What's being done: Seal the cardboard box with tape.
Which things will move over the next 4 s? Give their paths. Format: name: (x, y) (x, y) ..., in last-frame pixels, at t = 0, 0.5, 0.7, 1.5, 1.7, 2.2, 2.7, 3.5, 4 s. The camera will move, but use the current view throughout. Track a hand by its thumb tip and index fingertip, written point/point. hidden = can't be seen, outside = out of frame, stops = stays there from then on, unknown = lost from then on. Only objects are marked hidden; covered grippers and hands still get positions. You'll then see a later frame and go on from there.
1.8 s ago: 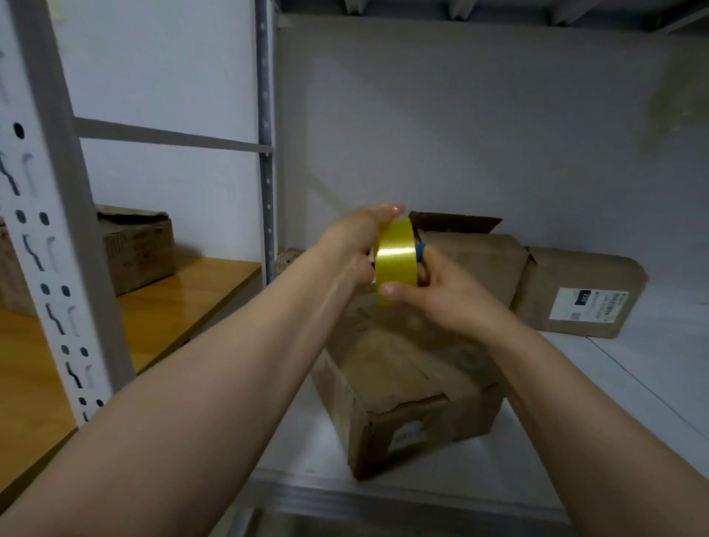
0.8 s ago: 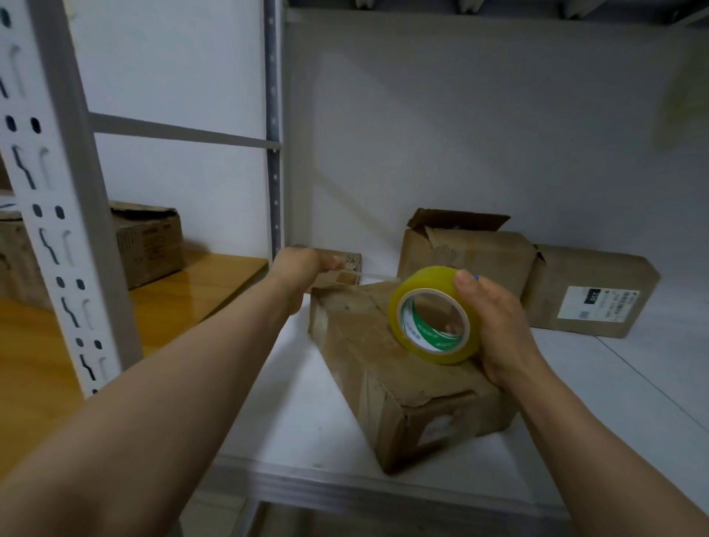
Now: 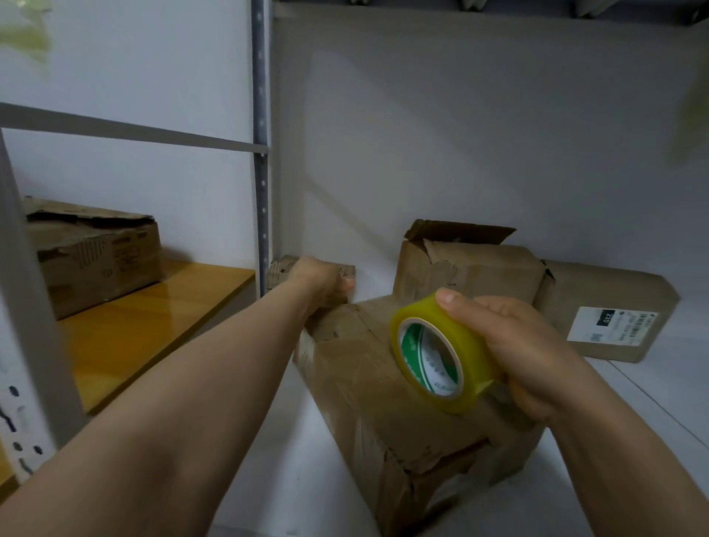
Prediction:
yellow tape roll: (441, 353) (434, 355) (434, 356) (434, 347) (429, 343) (433, 345) (425, 341) (445, 361) (442, 353)
right hand: (442, 294)/(437, 331) (433, 289)/(419, 329) (434, 288)/(422, 328) (448, 297)/(424, 304) (443, 304)/(425, 310) (453, 310)/(424, 321) (436, 304)/(421, 315) (453, 293)/(435, 328) (453, 324)/(438, 333)

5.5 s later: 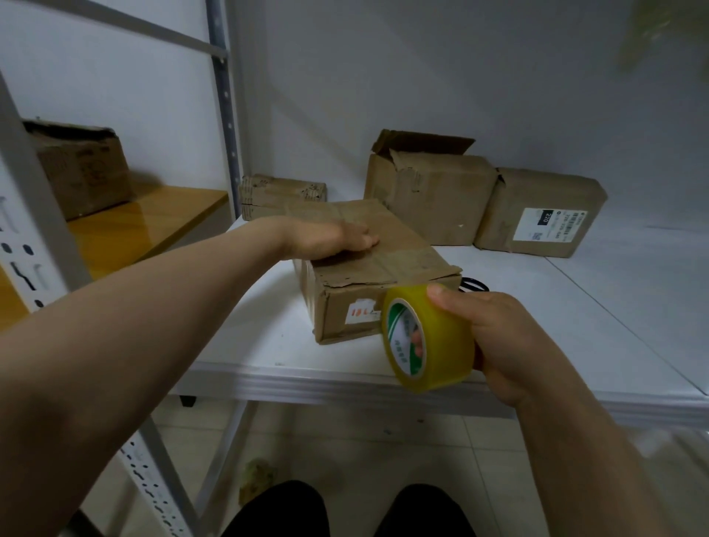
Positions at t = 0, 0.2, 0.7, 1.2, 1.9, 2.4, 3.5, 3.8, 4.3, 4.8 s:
yellow tape roll: (427, 337) (426, 336) (425, 336) (465, 31) (422, 15) (431, 133) (366, 204) (375, 209) (405, 248) (397, 221)
flat cardboard box with slanted shipping label: (368, 271) (368, 271) (368, 271) (388, 207) (378, 197) (373, 213) (369, 299) (376, 302) (378, 311) (356, 280)
left hand: (373, 245)/(373, 243) (393, 269)/(389, 247) (379, 315)/(424, 263) (380, 147)/(417, 134) (401, 164)/(397, 69) (372, 121)/(381, 62) (344, 236)/(353, 193) (339, 246)/(363, 223) (341, 248)/(369, 224) (344, 224)/(367, 202)
right hand: (428, 288)/(417, 305) (426, 286)/(416, 300) (423, 281)/(413, 288) outside/(454, 24) outside/(426, 13) (469, 37)/(427, 100) (353, 200)/(359, 198) (364, 187)/(367, 196) (397, 185)/(394, 213) (411, 186)/(396, 211)

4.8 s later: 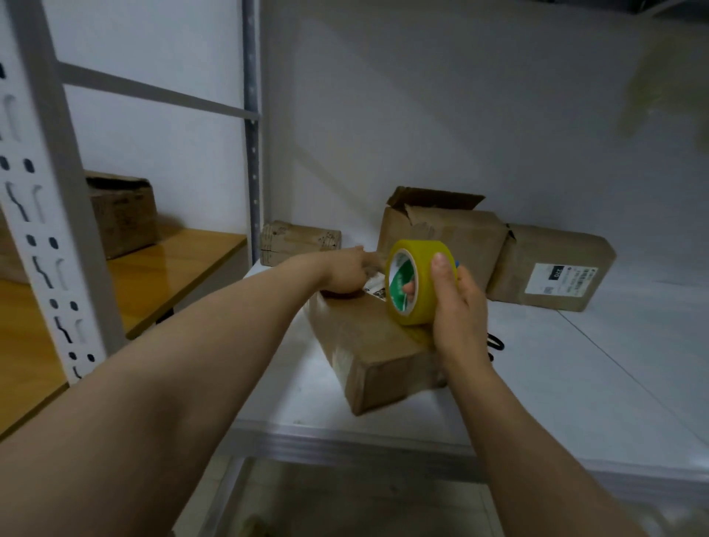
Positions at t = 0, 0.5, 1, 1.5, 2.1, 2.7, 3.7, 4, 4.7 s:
yellow tape roll: (419, 282) (450, 316) (478, 402) (464, 401) (513, 198) (461, 116) (445, 249) (423, 233) (407, 265)
flat cardboard box with slanted shipping label: (377, 338) (387, 337) (399, 335) (399, 335) (413, 277) (414, 285) (419, 271) (411, 257) (415, 259)
left hand: (363, 277)/(384, 256) (383, 303)/(389, 288) (388, 307)/(389, 300) (422, 379)/(429, 326) (423, 245)/(448, 229) (455, 224)/(443, 195) (420, 187)/(419, 129) (387, 160)/(362, 153) (440, 208)/(435, 220)
right hand: (434, 251)/(417, 272) (443, 255)/(443, 275) (475, 337)/(468, 350) (464, 344)/(465, 348) (545, 139)/(501, 161) (482, 66)/(446, 90) (460, 226)/(435, 235) (436, 212)/(419, 225) (425, 178)/(423, 165)

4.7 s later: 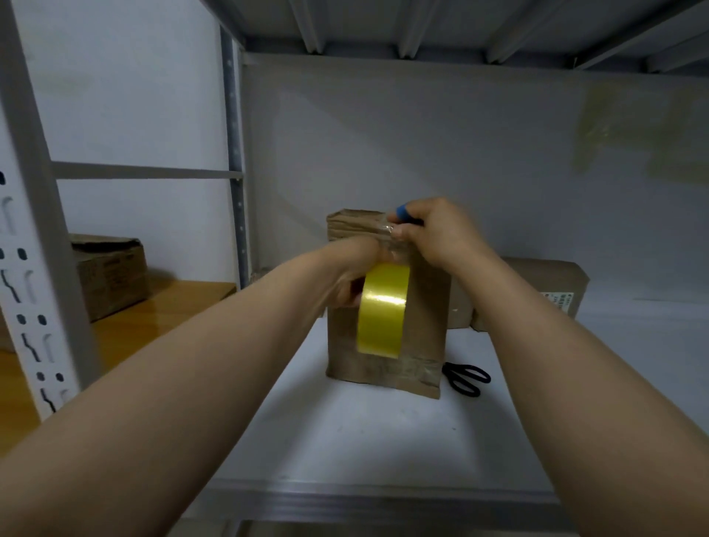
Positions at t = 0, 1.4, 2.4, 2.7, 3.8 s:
black-handled scissors: (461, 376) (494, 378) (476, 286) (463, 289) (426, 269)
left hand: (407, 255)/(405, 265) (403, 264)/(397, 276) (398, 263)/(390, 278) (395, 262)/(390, 274) (392, 267)/(390, 270)
right hand: (392, 227)/(390, 215) (506, 390)/(512, 387) (492, 318)/(466, 275) (458, 310)/(449, 293) (406, 272)/(407, 278)

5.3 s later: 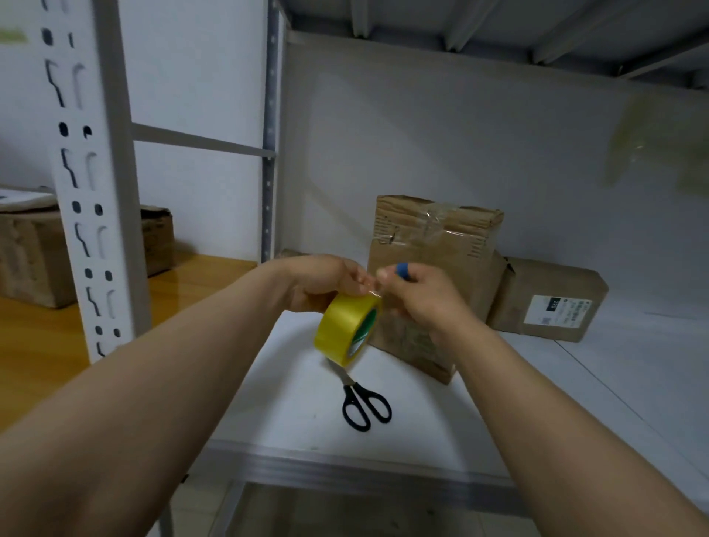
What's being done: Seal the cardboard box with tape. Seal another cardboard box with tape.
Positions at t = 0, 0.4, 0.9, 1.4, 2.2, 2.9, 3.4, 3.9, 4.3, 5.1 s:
yellow tape roll: (348, 328) (375, 347) (353, 349) (309, 313) (298, 341) stops
flat cardboard box with slanted shipping label: (432, 282) (432, 282) (432, 282) (432, 282) (416, 288) (414, 288) (426, 355) (488, 362) (546, 362) (604, 354)
cardboard box with loose top flaps: (491, 286) (491, 286) (491, 286) (491, 286) (491, 286) (491, 286) (491, 286) (491, 286) (491, 286) (452, 271)
left hand: (366, 295)/(376, 291) (387, 328)/(391, 306) (377, 331)/(351, 275) (331, 288)/(319, 256) (416, 232)/(423, 199) (398, 215)/(394, 219) (383, 289)/(380, 308) (397, 313)/(403, 322) (416, 326)/(421, 333) (402, 267)/(406, 222)
right hand: (379, 276)/(382, 276) (379, 299)/(402, 292) (371, 298)/(374, 304) (410, 237)/(406, 231) (421, 239)/(456, 212) (403, 225)/(435, 212) (433, 282)/(432, 290) (392, 322)/(415, 323) (454, 339)/(459, 333) (461, 293)/(470, 254)

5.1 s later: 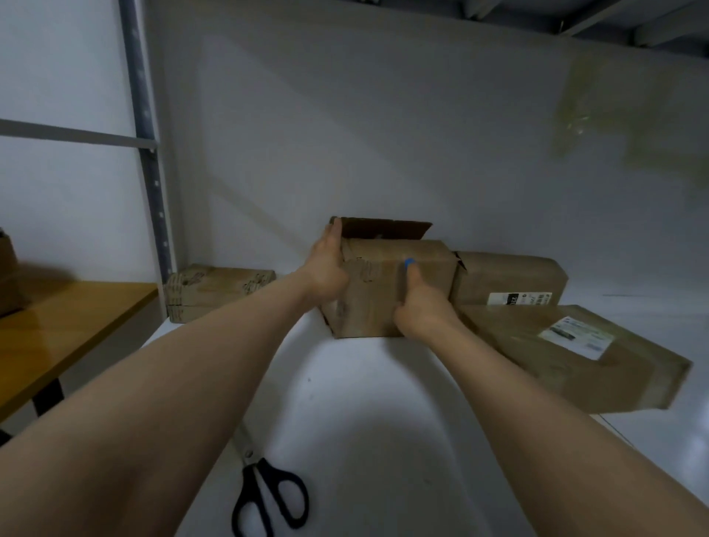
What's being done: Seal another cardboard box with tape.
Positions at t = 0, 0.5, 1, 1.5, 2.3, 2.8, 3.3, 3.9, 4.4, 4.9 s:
cardboard box with loose top flaps: (387, 282) (393, 288) (377, 326) (355, 341) (351, 321) (366, 312) (398, 299) (380, 302) (375, 297) (381, 308)
left hand: (330, 279)/(331, 221) (353, 255)/(347, 222) (353, 275)/(356, 245) (344, 323)/(341, 281) (321, 288)/(331, 281) (397, 299)/(345, 264) (386, 326)/(366, 254) (347, 289)/(328, 261) (326, 284)/(339, 268) (365, 341)/(346, 273)
right hand: (404, 306)/(412, 254) (362, 272)/(400, 253) (410, 292)/(404, 295) (395, 287)/(392, 303) (394, 269)/(402, 272) (394, 261)/(403, 266) (438, 263)/(431, 288) (443, 279)/(447, 282) (437, 275)/(446, 270) (432, 262)/(455, 256)

